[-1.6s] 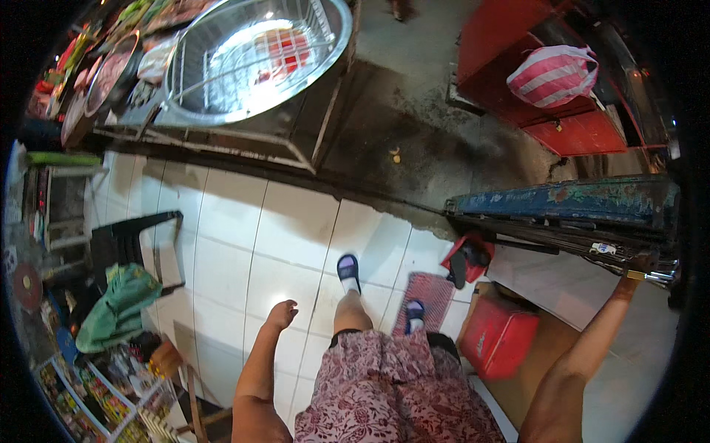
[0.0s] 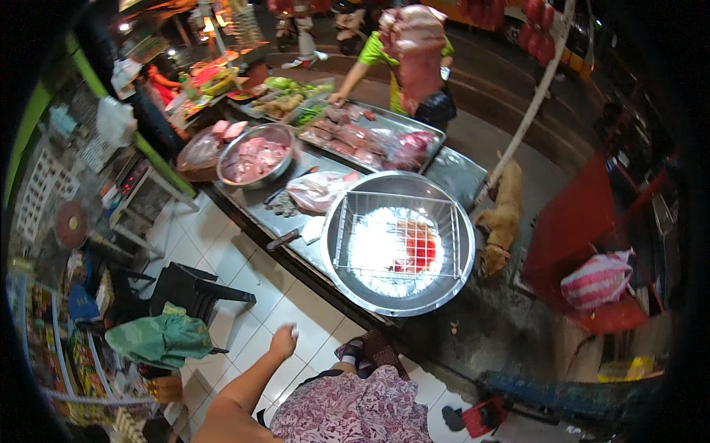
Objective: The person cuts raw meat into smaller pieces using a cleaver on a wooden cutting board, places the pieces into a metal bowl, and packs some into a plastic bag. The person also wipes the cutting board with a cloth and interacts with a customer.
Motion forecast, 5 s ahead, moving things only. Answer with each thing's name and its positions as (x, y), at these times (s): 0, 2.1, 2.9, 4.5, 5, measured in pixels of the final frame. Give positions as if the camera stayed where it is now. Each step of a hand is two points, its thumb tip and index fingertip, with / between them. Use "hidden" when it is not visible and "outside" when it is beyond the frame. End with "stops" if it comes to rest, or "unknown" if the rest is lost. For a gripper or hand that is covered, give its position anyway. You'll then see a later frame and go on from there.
left hand: (296, 338)/(294, 328) (399, 314)/(419, 298) (406, 309)/(424, 284) (291, 304)/(290, 298) (297, 302)/(296, 287)

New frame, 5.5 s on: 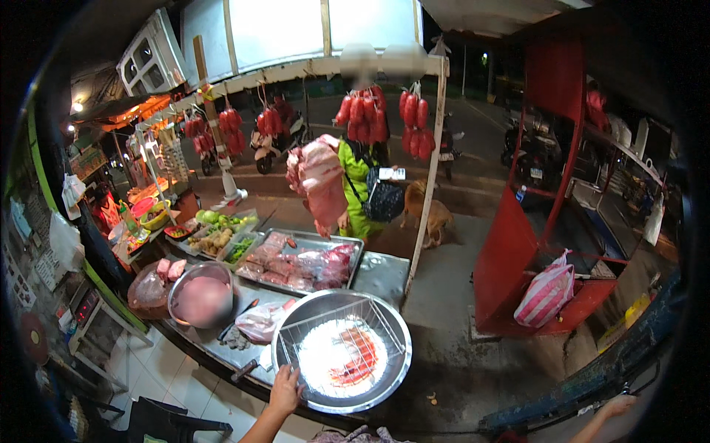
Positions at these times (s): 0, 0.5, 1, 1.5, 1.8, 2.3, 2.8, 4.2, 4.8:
gray cloth rag: (234, 337) (234, 337) (234, 337) (234, 337) (234, 337) (234, 337) (240, 337) (207, 339) (213, 369)
left hand: (302, 387)/(297, 371) (272, 407)/(267, 391) (267, 417)/(265, 401) (273, 433)/(266, 420) outside/(245, 437) (233, 381)/(220, 364) (249, 352)/(246, 335) (194, 349)/(214, 341) (223, 390)/(229, 388)
right hand: (633, 393)/(633, 398) (633, 397)/(634, 401) (635, 396)/(635, 402) (619, 383)/(629, 392) (576, 373)/(600, 377) (269, 394)/(269, 379) (295, 403)/(311, 384) (281, 385)/(298, 373) (229, 398)/(220, 374)

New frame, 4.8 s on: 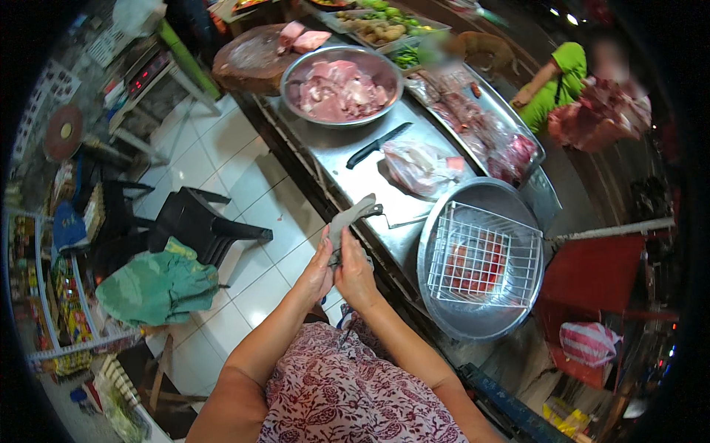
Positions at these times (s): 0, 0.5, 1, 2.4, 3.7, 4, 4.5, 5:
gray cloth rag: (347, 221) (247, 260) (203, 259) (231, 287) hidden hidden hidden (261, 234)
left hand: (329, 241)/(329, 231) (246, 257)/(245, 251) (204, 261)/(199, 246) (234, 291)/(232, 284) (256, 293)/(257, 285) (255, 281)/(255, 271) (250, 287)/(254, 277) (264, 245)/(259, 214)
right hand: (339, 262)/(347, 226) (366, 202)/(377, 182) (377, 216)/(391, 181) (382, 215)/(394, 181) (366, 221)/(384, 190) (369, 220)/(384, 190) (367, 220)/(385, 187) (356, 205)/(379, 190)

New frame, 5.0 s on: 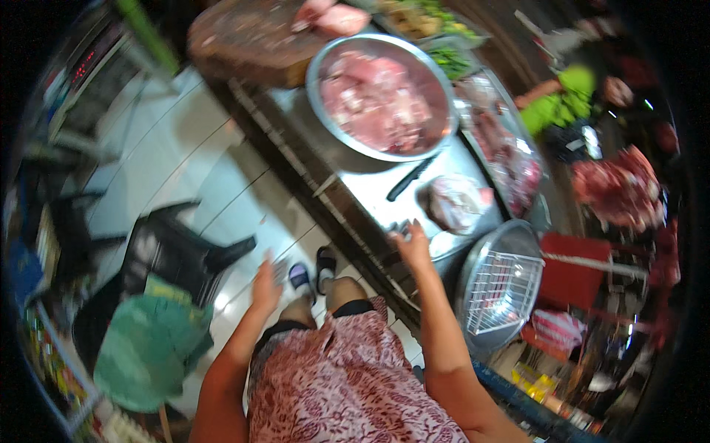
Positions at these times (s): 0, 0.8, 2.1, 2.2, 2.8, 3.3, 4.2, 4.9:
gray cloth rag: (276, 271) (444, 198) stops
left hand: (281, 283)/(270, 248) (206, 268)/(205, 262) (185, 274)/(174, 267) (186, 272)/(176, 265) (235, 224)/(237, 205) (261, 222)/(264, 208) (355, 121)/(367, 96) (356, 131)/(381, 119)

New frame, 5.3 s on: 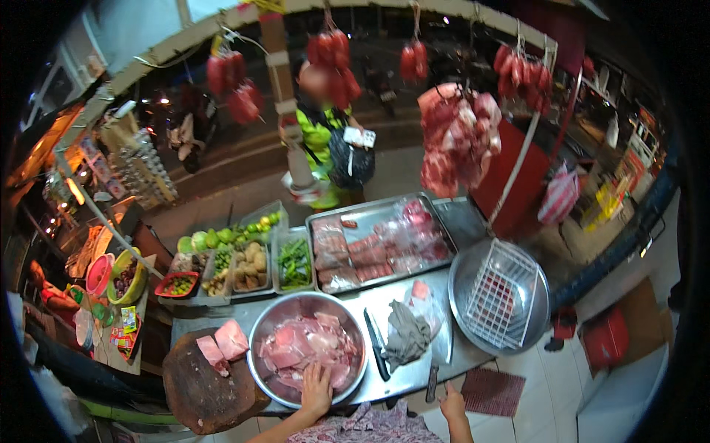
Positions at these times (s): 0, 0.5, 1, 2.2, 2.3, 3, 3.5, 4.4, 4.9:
right hand: (438, 396)/(448, 381) (425, 372)/(426, 371) (427, 371)/(427, 371) (424, 372)/(425, 373) (426, 371)/(427, 372) (426, 372)/(426, 372) (430, 367)/(430, 369) (421, 377)/(430, 368) (420, 379)/(430, 370)

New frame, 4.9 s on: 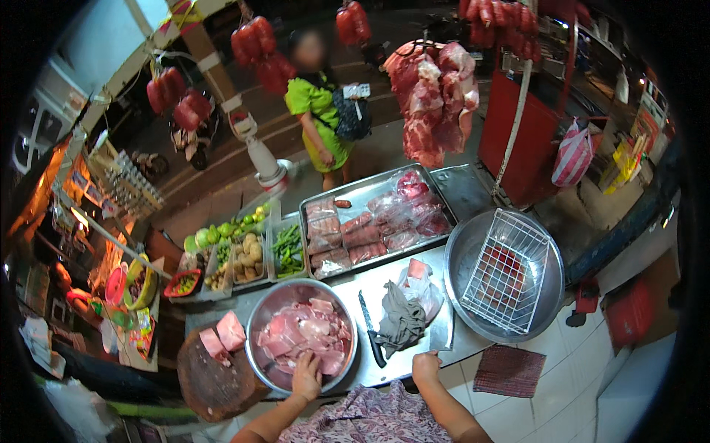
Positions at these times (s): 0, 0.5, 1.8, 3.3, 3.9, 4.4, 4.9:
steel cleaver with dark handle: (442, 331) (444, 333) (454, 349) (114, 332) (216, 359) (144, 316) (213, 349)
raw pork rib chunk: (213, 346) (213, 346) (211, 349) (210, 368) (207, 372) (206, 371) (207, 380)
left hand: (319, 371)/(319, 357) (313, 371)/(311, 357) (234, 326)/(224, 313) (217, 378)/(213, 374) (217, 371)/(207, 364) (213, 374)/(203, 367) (214, 380)/(209, 362)
right hand: (425, 362)/(435, 353) (426, 363)/(430, 354) (452, 369)/(458, 372) (133, 352)/(139, 350) (232, 377)/(241, 371) (164, 360)/(171, 360) (231, 379)/(240, 374)

